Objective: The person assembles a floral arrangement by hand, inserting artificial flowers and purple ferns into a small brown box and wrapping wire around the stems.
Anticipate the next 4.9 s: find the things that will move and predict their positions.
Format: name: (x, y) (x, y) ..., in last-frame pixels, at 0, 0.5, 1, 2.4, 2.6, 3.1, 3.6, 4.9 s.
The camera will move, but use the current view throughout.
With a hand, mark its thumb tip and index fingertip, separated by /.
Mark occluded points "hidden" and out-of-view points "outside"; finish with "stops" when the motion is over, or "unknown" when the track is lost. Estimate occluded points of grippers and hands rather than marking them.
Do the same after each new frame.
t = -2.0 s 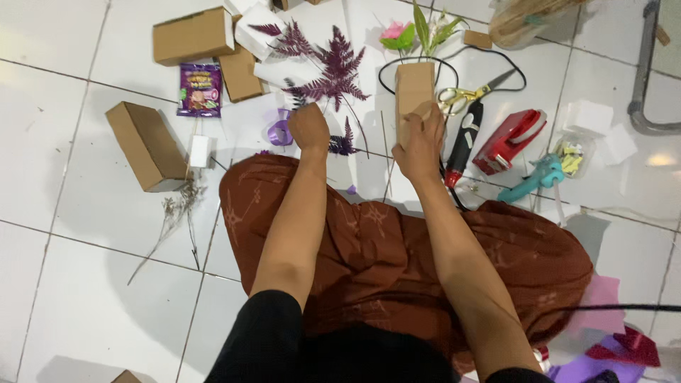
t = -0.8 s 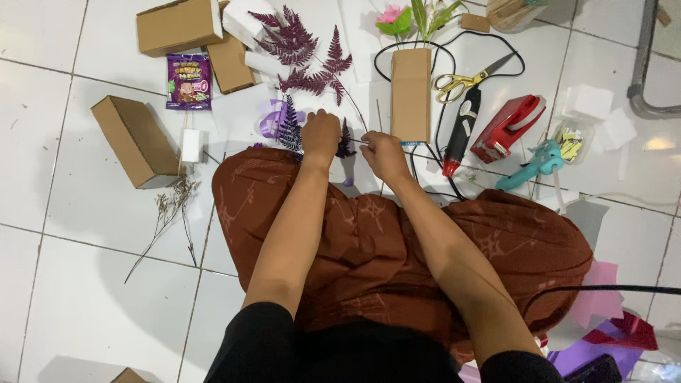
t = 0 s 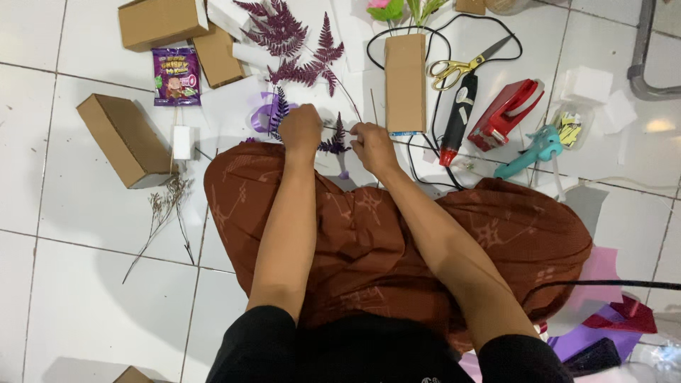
small purple fern sprig: (336, 138) (337, 145) hidden (374, 92) (380, 98) (379, 91) (349, 83) (351, 117)
thin wooden stick: hidden hidden hidden hidden hidden hidden (366, 136) (369, 106)
left hand: (312, 128)/(313, 129) (322, 126)/(327, 114) (336, 137)/(339, 134) (381, 108)/(375, 98) (393, 110)/(387, 104) (382, 99)/(375, 97) (356, 89)/(347, 89) (339, 161)/(326, 156)
right hand: (355, 143)/(351, 135) (350, 135)/(348, 137) (364, 121)/(359, 116) (383, 123)/(381, 121) (426, 119)/(425, 106) (454, 107)/(452, 109) (384, 163)/(387, 159) (405, 134)/(395, 138)

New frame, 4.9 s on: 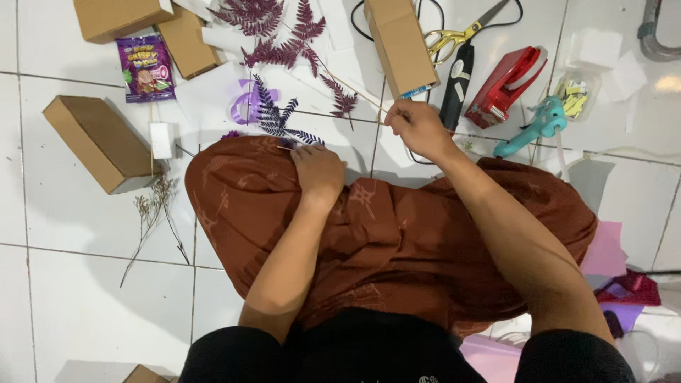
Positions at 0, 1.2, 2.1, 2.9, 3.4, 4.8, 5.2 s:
small purple fern sprig: (342, 100) (342, 100) (340, 114) (355, 97) (342, 90) (338, 87) (349, 91)
thin wooden stick: (355, 93) (341, 114) hidden hidden (379, 132) stops
left hand: (329, 154)/(316, 149) (312, 95)/(313, 100) (329, 99)/(328, 95) (375, 99)/(378, 89) (369, 98)/(364, 95) (359, 92)/(351, 86) (373, 102)/(364, 93)
right hand: (396, 120)/(386, 125) (361, 152)/(363, 146) (349, 130)/(352, 120) (379, 115)/(381, 119) (386, 113)/(377, 98) (404, 103)/(398, 95) (389, 111)/(381, 106)

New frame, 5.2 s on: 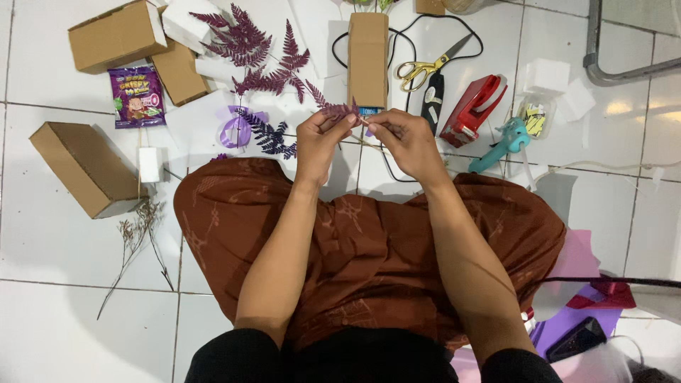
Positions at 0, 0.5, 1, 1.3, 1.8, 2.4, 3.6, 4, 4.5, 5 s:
small purple fern sprig: (333, 107) (333, 110) (338, 143) (341, 160) (338, 149) (339, 129) (343, 110) (340, 108) (345, 118) (336, 109)
left hand: (355, 117)/(347, 110) (355, 117)/(348, 114) (360, 130)/(367, 126) (342, 134)/(346, 126) (337, 141)/(323, 131) (333, 120)/(326, 124) (369, 122)/(365, 118) (367, 120)/(363, 118) (370, 128)/(361, 108) (358, 121)/(347, 98)
right hand: (370, 124)/(363, 120) (377, 120)/(369, 115) (381, 122)/(375, 118) (443, 91)/(437, 86) (397, 111)/(391, 111) (380, 130)/(371, 126) (372, 133)/(368, 124) (372, 132)/(369, 124) (377, 137)/(375, 126) (463, 116)/(463, 124)

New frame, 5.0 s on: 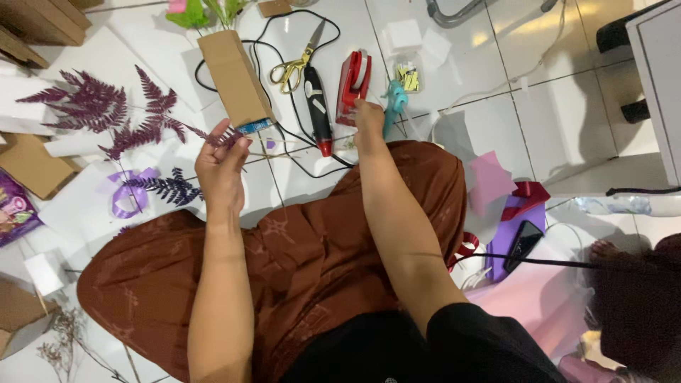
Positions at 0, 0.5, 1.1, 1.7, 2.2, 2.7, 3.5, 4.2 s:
small purple fern sprig: (219, 137) (211, 140) (234, 202) (239, 225) (250, 190) (254, 138) (241, 125) (218, 137)
left hand: (246, 140)/(227, 123) (242, 137)/(215, 121) (240, 183)/(219, 187) (239, 214)/(252, 207) (254, 183)/(231, 168) (249, 168)/(221, 128) (249, 155)/(255, 157) (242, 158)/(243, 156)
right hand: (350, 97)/(356, 104) (360, 131)/(361, 133) (284, 172)/(282, 158) (256, 185)/(259, 164) (261, 184)/(257, 175) (269, 154)/(261, 155) (264, 144)/(272, 133) (254, 164)/(264, 152)

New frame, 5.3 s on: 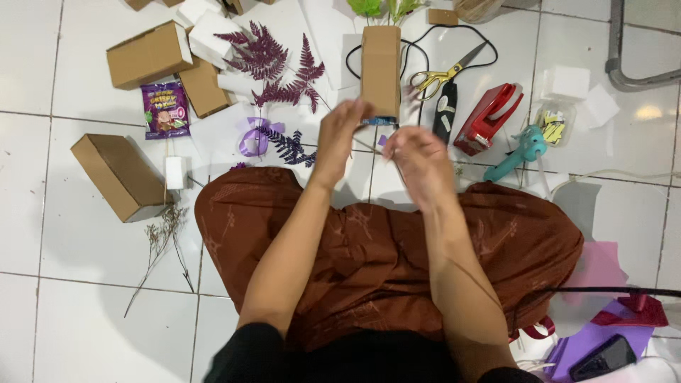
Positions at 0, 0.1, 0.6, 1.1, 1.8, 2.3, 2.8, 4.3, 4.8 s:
small brown box with artificial flowers: (381, 71) (385, 72) (384, 95) (374, 164) (391, 175) (386, 174) (382, 177) (372, 129) (373, 130)
small purple fern sprig: (410, 106) (453, 99) (454, 95) (455, 92) (472, 52) (451, 58) (432, 61) (374, 46) (374, 46)
left hand: (363, 99)/(375, 110) (398, 83)/(370, 75) (389, 122)/(358, 84) (379, 166)/(368, 133) (388, 185)/(386, 151) (387, 182)/(383, 165) (380, 178)/(378, 157) (201, 184)/(198, 178) (158, 260)/(154, 254)
right hand: (394, 143)/(396, 141) (436, 121)/(438, 119) (454, 119)/(453, 117) (435, 134)/(436, 131) (429, 103)/(430, 103) (412, 114)/(417, 114) (401, 118)/(407, 116) (330, 139)/(343, 128) (196, 230)/(192, 229)

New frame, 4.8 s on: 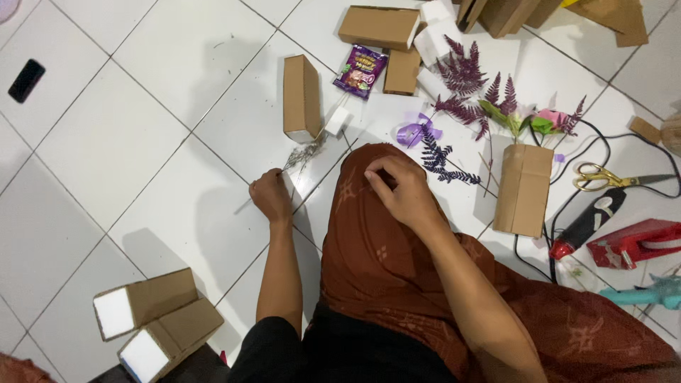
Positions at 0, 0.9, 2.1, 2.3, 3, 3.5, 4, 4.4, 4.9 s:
small brown box with artificial flowers: (522, 189) (522, 189) (522, 189) (522, 189) (553, 177) (572, 180) stops
small purple fern sprig: (572, 118) (572, 118) (572, 118) (572, 118) (596, 113) (613, 111) stops
dried brown flower twig: (293, 163) (651, 156) (476, 99) (476, 99) (465, 88) (460, 90) (494, 111) (497, 100) (480, 93)
left hand: (278, 178)/(279, 172) (608, 201)/(602, 192) (494, 142)/(460, 126) (535, 193)/(533, 189) (476, 143)/(481, 143) (475, 144)/(481, 143) (548, 192)/(551, 180) (530, 179)/(535, 180) (493, 164)/(497, 162)
right hand: (369, 174)/(367, 171) (603, 209)/(617, 204) (585, 199)/(588, 200) (541, 198)/(544, 195) (523, 191)/(548, 174) (512, 178)/(509, 180) (551, 202)/(538, 200) (537, 197)/(528, 197) (575, 190)/(567, 184)

